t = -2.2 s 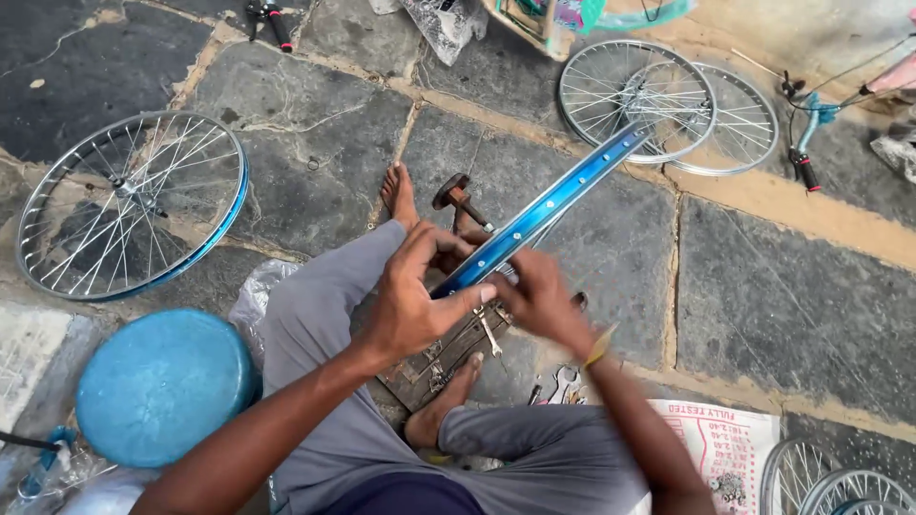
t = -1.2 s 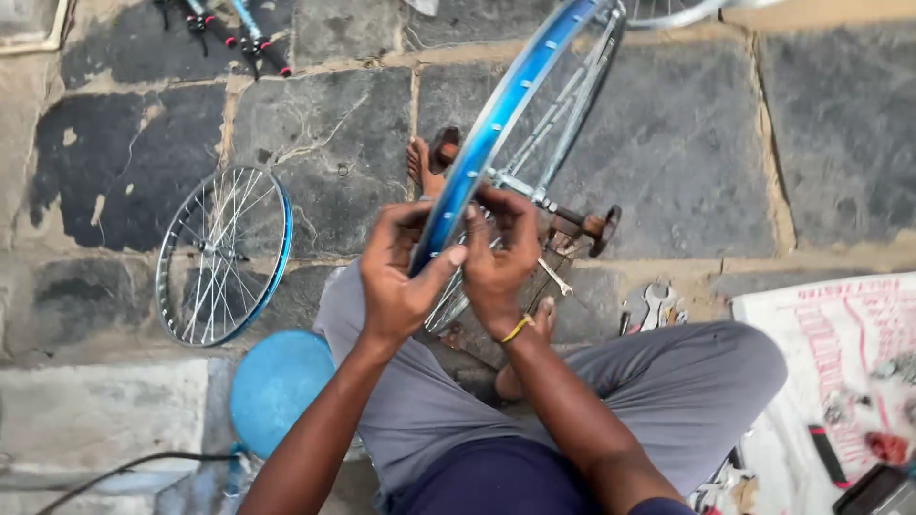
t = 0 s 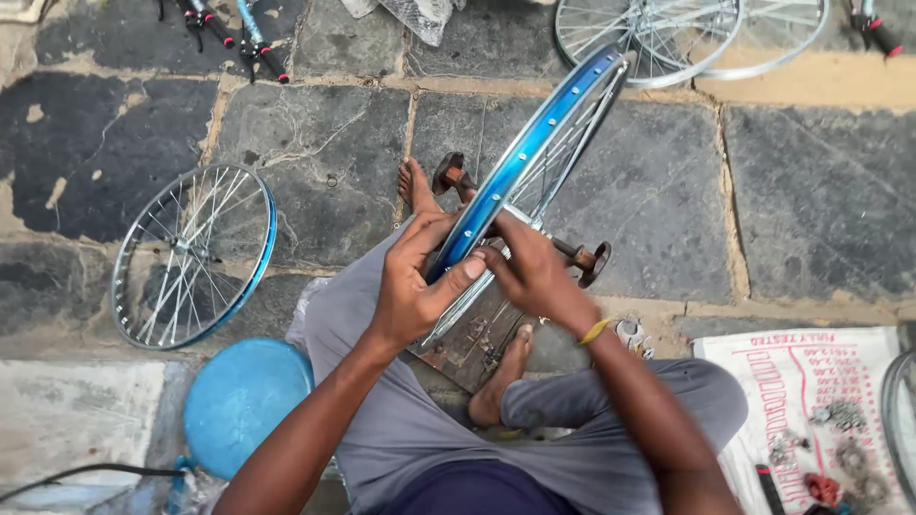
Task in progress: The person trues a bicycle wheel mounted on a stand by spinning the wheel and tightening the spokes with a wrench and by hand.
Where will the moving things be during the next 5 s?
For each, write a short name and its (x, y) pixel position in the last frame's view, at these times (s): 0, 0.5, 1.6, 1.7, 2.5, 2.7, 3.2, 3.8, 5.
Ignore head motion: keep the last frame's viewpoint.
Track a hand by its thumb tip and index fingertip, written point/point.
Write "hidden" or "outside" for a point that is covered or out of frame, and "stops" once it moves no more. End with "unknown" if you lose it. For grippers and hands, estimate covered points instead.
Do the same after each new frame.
blue-rimmed bicycle wheel: (521, 189) (510, 188) (524, 190) (520, 194) (521, 231) (518, 231) (516, 230) (514, 226) (520, 204)
small round metal spoke wrench: hidden hidden hidden (486, 211) (480, 321) (479, 320) (477, 320) (482, 322) hidden
left hand: (479, 264)/(473, 223) (399, 221)/(456, 211) (453, 225)/(443, 230) (463, 214)/(453, 183) (405, 330)/(407, 318) (440, 351)/(425, 321) (452, 346)/(444, 336) (401, 343)/(389, 308) (475, 280)/(466, 242)
right hand: (482, 242)/(485, 196) (476, 230)/(493, 195) (478, 230)/(469, 219) (492, 222)/(491, 207) (477, 334)/(481, 324) (478, 331)/(481, 323) (478, 332)/(479, 323) (481, 336)/(484, 322) (496, 266)/(503, 246)

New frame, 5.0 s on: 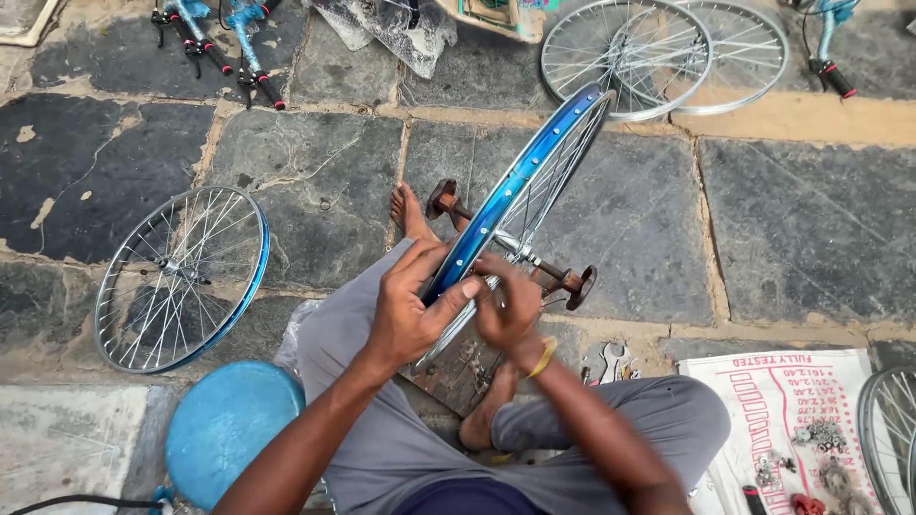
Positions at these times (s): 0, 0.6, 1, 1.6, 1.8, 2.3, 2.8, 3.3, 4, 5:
blue-rimmed bicycle wheel: (515, 215) (525, 209) (518, 193) (527, 189) (531, 193) (534, 241) (538, 248) (532, 249) (535, 251) (527, 209)
small round metal spoke wrench: hidden hidden hidden hidden hidden (514, 372) (453, 383) (437, 388) (435, 392) hidden
left hand: (476, 285)/(466, 249) (479, 269)/(462, 240) (473, 273)/(456, 249) (480, 249)/(465, 219) (524, 219)/(506, 154) (442, 317)/(427, 311) (445, 330)/(426, 328) (446, 331)/(428, 326) (446, 326)/(430, 321) (454, 273)/(446, 268)
right hand: (491, 274)/(499, 254) (461, 284)/(482, 272) (464, 275)/(451, 238) (483, 256)/(494, 233) (545, 226)/(543, 219) (514, 378)/(520, 372) (455, 387)/(461, 374) (418, 389)/(429, 370) (432, 393)/(433, 376) (463, 284)/(471, 267)

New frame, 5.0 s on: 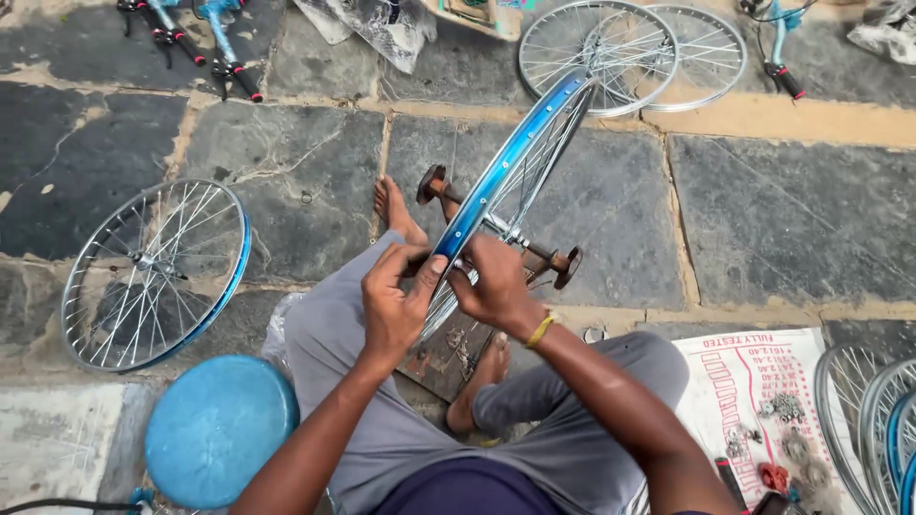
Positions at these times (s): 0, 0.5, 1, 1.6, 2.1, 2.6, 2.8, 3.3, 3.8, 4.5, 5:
blue-rimmed bicycle wheel: (507, 200) (492, 211) (497, 213) (541, 208) (526, 206) (518, 193) (505, 205) (499, 198) (487, 198) (506, 230) (506, 230)
small round metal spoke wrench: hidden hidden hidden (480, 262) (463, 260) (446, 258) hidden hidden hidden (497, 370) (453, 363)
left hand: (442, 257)/(434, 255) (427, 260)/(438, 256) (432, 272)/(433, 246) (432, 274)/(431, 244) (443, 274)/(429, 257) (445, 274)/(433, 256) (452, 269)/(448, 251) (457, 267)/(439, 226) (373, 295)/(395, 285) (423, 328)/(403, 323) (420, 329)/(402, 324)
right hand: (449, 277)/(457, 260) (460, 265)/(460, 228) (458, 259)/(457, 242) (466, 279)/(484, 258) (441, 279)/(435, 235) (441, 267)/(452, 247) (447, 278)/(458, 255) (456, 257)/(463, 242) (540, 253)/(537, 249) (499, 371)/(497, 378) (454, 369)/(458, 364)

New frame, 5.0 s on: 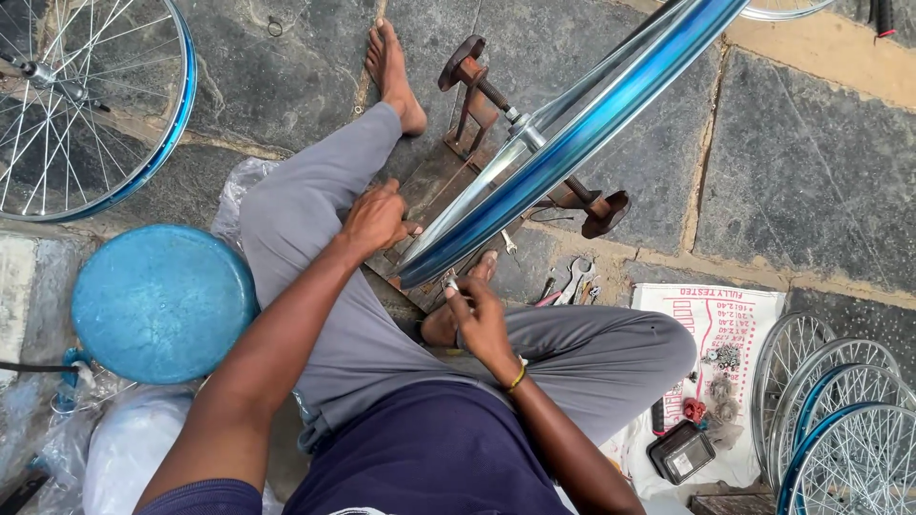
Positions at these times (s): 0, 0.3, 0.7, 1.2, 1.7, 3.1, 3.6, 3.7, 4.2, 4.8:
blue-rimmed bicycle wheel: (551, 146) (551, 146) (551, 146) (539, 147) (551, 147) (547, 136) (578, 112) (574, 115) (579, 108) (564, 113)
small round metal spoke wrench: (449, 283) hidden hidden hidden hidden (456, 230) hidden hidden hidden hidden
left hand: (416, 233)/(396, 222) (416, 233)/(400, 216) (420, 232)/(404, 214) (390, 258)/(396, 227) (428, 267)/(415, 247) (417, 259)/(403, 229) (497, 216)/(490, 148) (496, 206)/(479, 139) (516, 190)/(482, 151) (522, 167)/(529, 128)
right hand: (451, 292)/(454, 284) (428, 281)/(434, 262) (445, 267)/(444, 252) (445, 261)/(446, 250) (444, 257)/(449, 247) (450, 244)/(458, 231) (485, 205)/(499, 168) (485, 207)/(497, 147) (501, 177)/(521, 146) (525, 154)/(540, 134)

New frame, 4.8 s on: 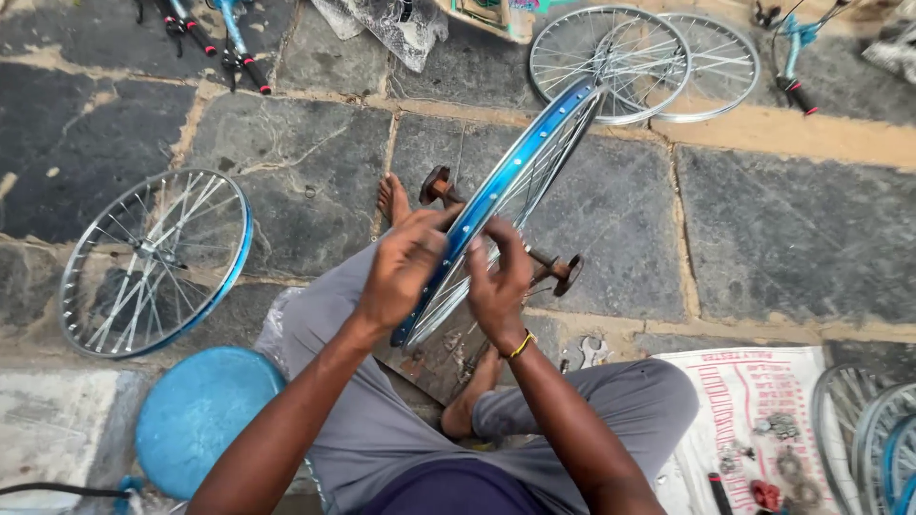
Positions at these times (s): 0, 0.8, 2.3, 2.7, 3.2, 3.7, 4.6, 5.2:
blue-rimmed bicycle wheel: (501, 207) (501, 200) (504, 203) (504, 202) (509, 202) (512, 203) (485, 230) (480, 247)
left hand: (453, 243)/(458, 218) (450, 269)/(445, 222) (449, 273)/(454, 226) (448, 264)/(452, 219) (448, 269)/(444, 216) (449, 274)/(445, 220) (350, 292)/(375, 303) (392, 353)/(392, 343)
right hand: (480, 242)/(489, 226) (464, 242)/(494, 221) (454, 246)/(466, 220) (448, 241)/(458, 194) (465, 246)/(478, 221) (453, 253)/(475, 228) (479, 330)/(481, 335) (442, 337)/(475, 357)

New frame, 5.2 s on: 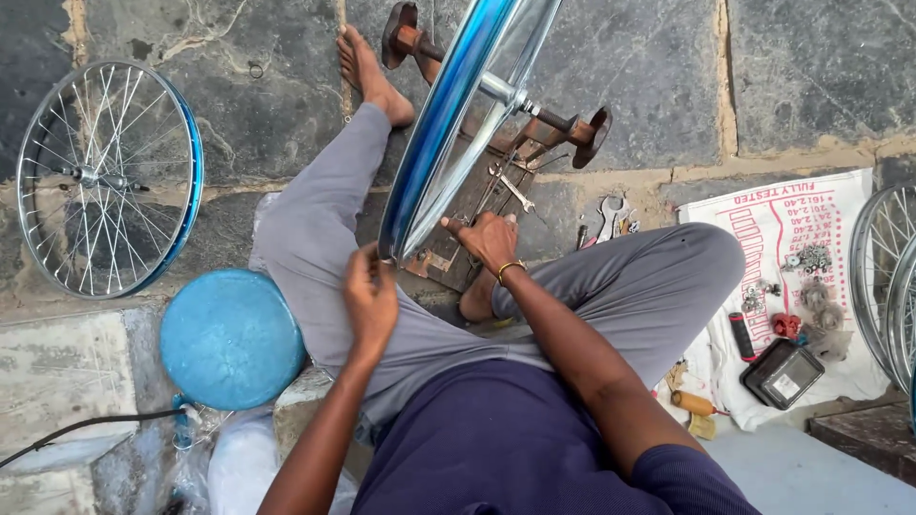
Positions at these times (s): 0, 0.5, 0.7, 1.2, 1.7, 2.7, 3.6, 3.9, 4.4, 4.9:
blue-rimmed bicycle wheel: (467, 112) (468, 114) (469, 115) (471, 118) (471, 117) (469, 118) (495, 62) (485, 66) stops
left hand: (385, 256)/(384, 244) (422, 258)/(407, 251) (422, 259)/(406, 250) (425, 261)/(412, 254) (419, 261)/(402, 258) (423, 268)/(398, 251) (424, 205)/(394, 145) (418, 189)/(392, 157) (425, 176)/(399, 136) (434, 187)/(402, 132)
right hand: (442, 222)/(482, 237) (445, 221)/(482, 239) (444, 222)/(481, 244) (446, 224)/(481, 247) (447, 223)/(482, 245) (448, 222)/(485, 236) (423, 191)/(415, 159) (413, 187)/(392, 132) (436, 169)/(430, 112) (419, 151)/(440, 143)

